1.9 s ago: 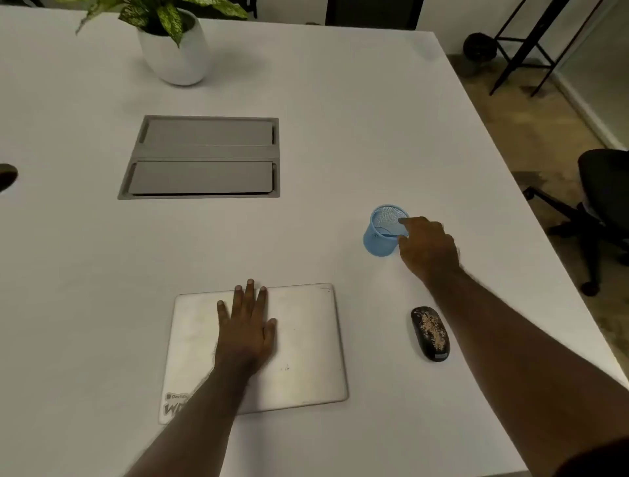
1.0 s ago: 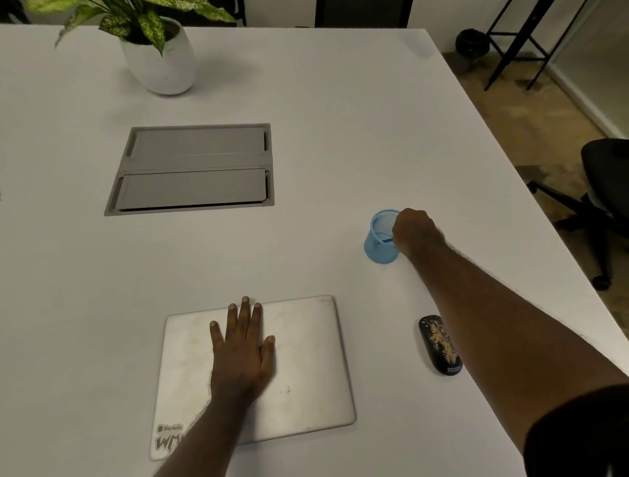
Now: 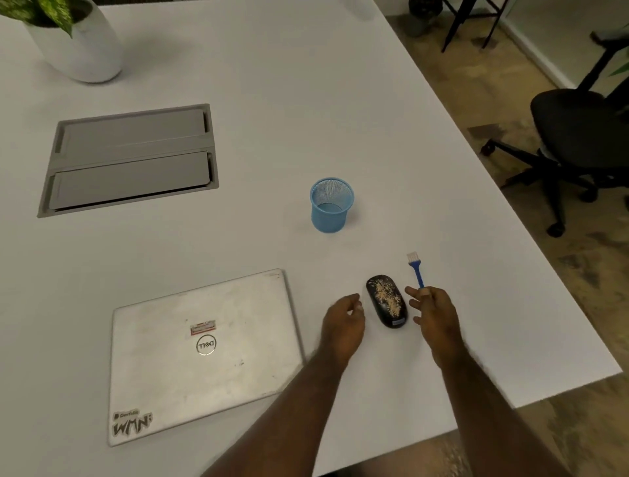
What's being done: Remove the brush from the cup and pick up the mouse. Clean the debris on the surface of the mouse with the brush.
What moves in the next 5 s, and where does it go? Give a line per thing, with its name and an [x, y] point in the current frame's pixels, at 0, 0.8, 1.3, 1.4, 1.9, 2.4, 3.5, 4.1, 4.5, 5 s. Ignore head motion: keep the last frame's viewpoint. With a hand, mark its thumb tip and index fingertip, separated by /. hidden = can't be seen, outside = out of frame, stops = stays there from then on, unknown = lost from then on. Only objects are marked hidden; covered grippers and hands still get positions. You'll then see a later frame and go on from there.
small blue brush with white bristles: [419, 275] [411, 278] [430, 283] [437, 289] [470, 375] outside hidden hidden hidden hidden
black Lenovo computer mouse: [387, 301] [387, 300] [397, 306] [400, 310] [401, 380] outside outside outside outside outside
left hand: [361, 307]/[359, 301] [371, 301]/[383, 299] [381, 308]/[384, 300] [383, 310]/[386, 301] [379, 368]/[407, 371] outside outside outside outside outside
right hand: [423, 290]/[415, 291] [415, 292]/[406, 291] [431, 299]/[423, 299] [436, 304]/[428, 305] [471, 410]/[452, 398] outside unknown

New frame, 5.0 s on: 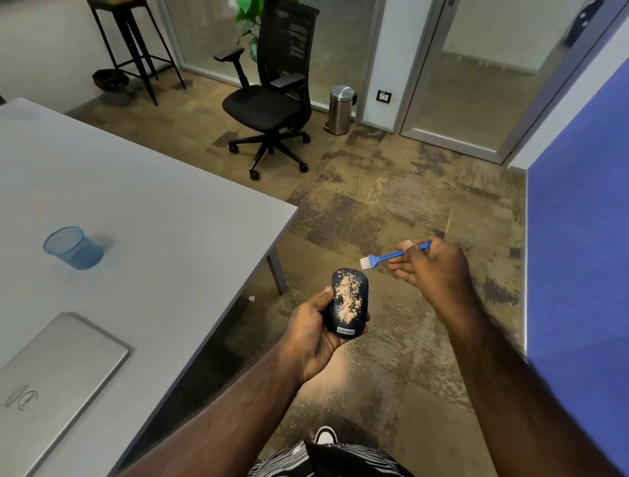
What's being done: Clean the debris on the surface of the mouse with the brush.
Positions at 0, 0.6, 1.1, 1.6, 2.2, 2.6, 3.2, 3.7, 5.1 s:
small blue brush with white bristles: [395, 255] [376, 256] [379, 251] [395, 286] [403, 263] [403, 270] [408, 262] [404, 283] [398, 264]
left hand: [331, 292]/[353, 293] [337, 296]/[357, 296] [338, 298]/[357, 297] [325, 290]/[350, 289] [336, 289]/[362, 293] [334, 289]/[360, 291] [334, 288]/[359, 290] [333, 283]/[358, 283] [340, 288]/[366, 291]
right hand: [404, 243]/[401, 249] [383, 241]/[381, 248] [386, 237]/[383, 244] [407, 270]/[400, 276] [414, 250]/[408, 254] [412, 255]/[406, 260] [416, 251]/[413, 255] [413, 271]/[407, 271] [406, 248]/[403, 254]

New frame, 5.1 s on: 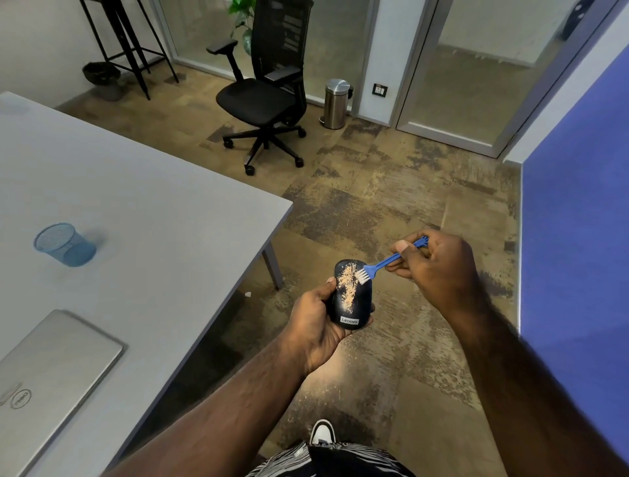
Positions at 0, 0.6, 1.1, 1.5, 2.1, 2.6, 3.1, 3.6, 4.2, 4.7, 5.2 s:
small blue brush with white bristles: [391, 259] [405, 250] [399, 258] [405, 251] [393, 246] [411, 252] [406, 265] [415, 267] [394, 285] [397, 251] [402, 255]
right hand: [400, 242]/[396, 248] [414, 236]/[413, 240] [409, 241]/[405, 247] [416, 236]/[413, 240] [403, 231]/[402, 238] [422, 237]/[417, 242] [417, 248]/[412, 255] [432, 250]/[423, 254] [405, 267]/[398, 273] [409, 234]/[405, 242] [413, 237]/[409, 243]

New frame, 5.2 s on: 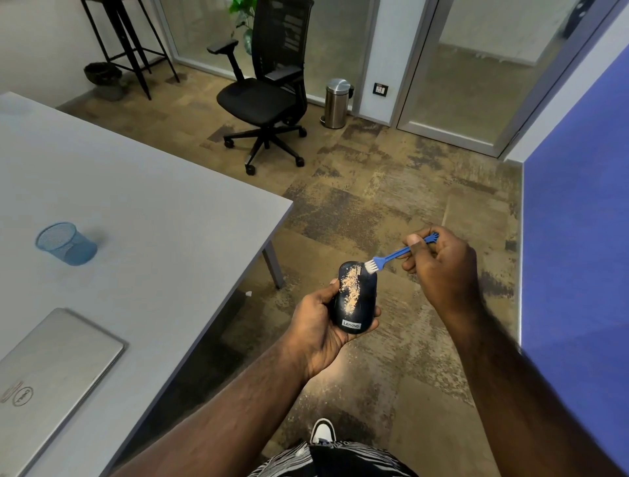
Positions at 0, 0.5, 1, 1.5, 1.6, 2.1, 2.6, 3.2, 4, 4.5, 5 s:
small blue brush with white bristles: [401, 253] [391, 244] [396, 244] [375, 252] [377, 249] [385, 240] [381, 244] [419, 242] [389, 275] [400, 244] [408, 250]
right hand: [412, 235]/[408, 241] [403, 226]/[401, 233] [405, 225]/[404, 232] [382, 230]/[383, 238] [383, 230]/[385, 237] [394, 219]/[395, 227] [387, 225]/[391, 232] [432, 224]/[425, 226] [401, 262]/[396, 262] [408, 231]/[406, 234] [420, 234]/[414, 239]

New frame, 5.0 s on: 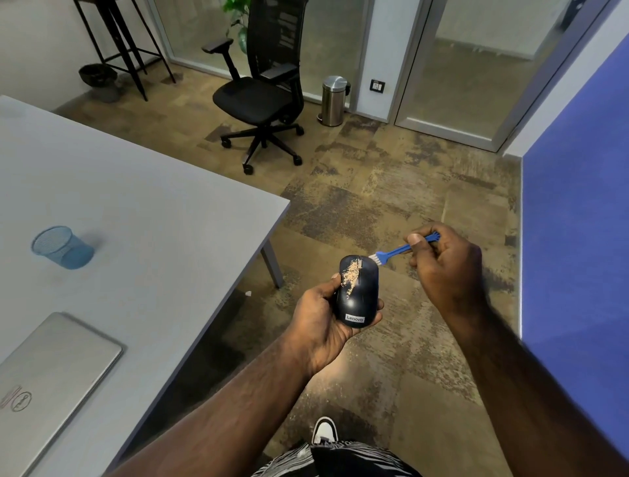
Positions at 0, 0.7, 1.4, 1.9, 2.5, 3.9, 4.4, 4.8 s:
small blue brush with white bristles: [404, 249] [416, 258] [376, 278] [386, 249] [388, 246] [389, 245] [366, 272] [379, 249]
black Lenovo computer mouse: [357, 291] [351, 292] [357, 292] [359, 295] [359, 295] [360, 297] [360, 297] [363, 303]
left hand: [340, 278]/[364, 281] [338, 278]/[360, 283] [339, 279]/[367, 283] [342, 282]/[366, 285] [343, 284]/[368, 286] [345, 286]/[370, 288] [345, 285]/[369, 286] [348, 291]/[372, 293]
right hand: [416, 232]/[410, 238] [429, 240]/[421, 242] [386, 263]/[386, 269] [398, 232]/[399, 240] [396, 228]/[396, 236] [390, 228]/[392, 233] [365, 253]/[370, 257] [383, 227]/[384, 232]

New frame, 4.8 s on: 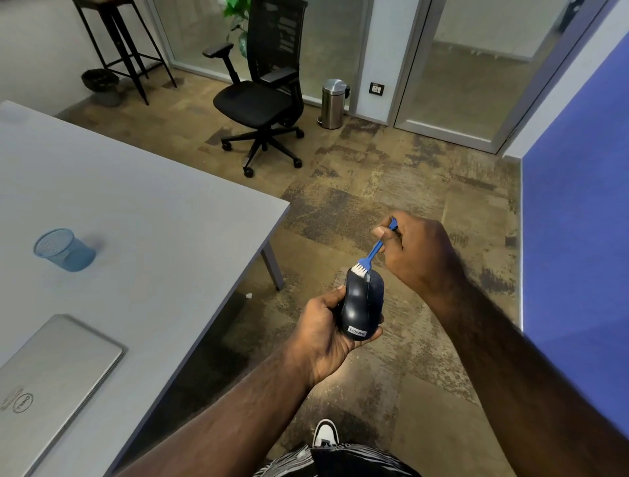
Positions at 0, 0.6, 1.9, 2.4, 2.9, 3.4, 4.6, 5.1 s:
small blue brush with white bristles: [375, 249] [388, 246] [394, 268] [399, 265] [400, 270] [384, 294] [401, 269] [395, 283]
black Lenovo computer mouse: [361, 303] [358, 301] [354, 299] [352, 299] [350, 294] [351, 293] [344, 287] [345, 288]
left hand: [345, 291]/[370, 293] [343, 290]/[367, 290] [336, 287]/[362, 288] [335, 289]/[365, 289] [331, 284]/[363, 285] [333, 281]/[363, 281] [328, 279]/[361, 281] [328, 278]/[359, 277]
right hand: [379, 227]/[381, 232] [394, 229]/[392, 235] [397, 248]/[393, 254] [406, 251]/[401, 255] [408, 254]/[402, 257] [389, 274]/[383, 279] [414, 261]/[406, 261] [402, 266]/[395, 266]

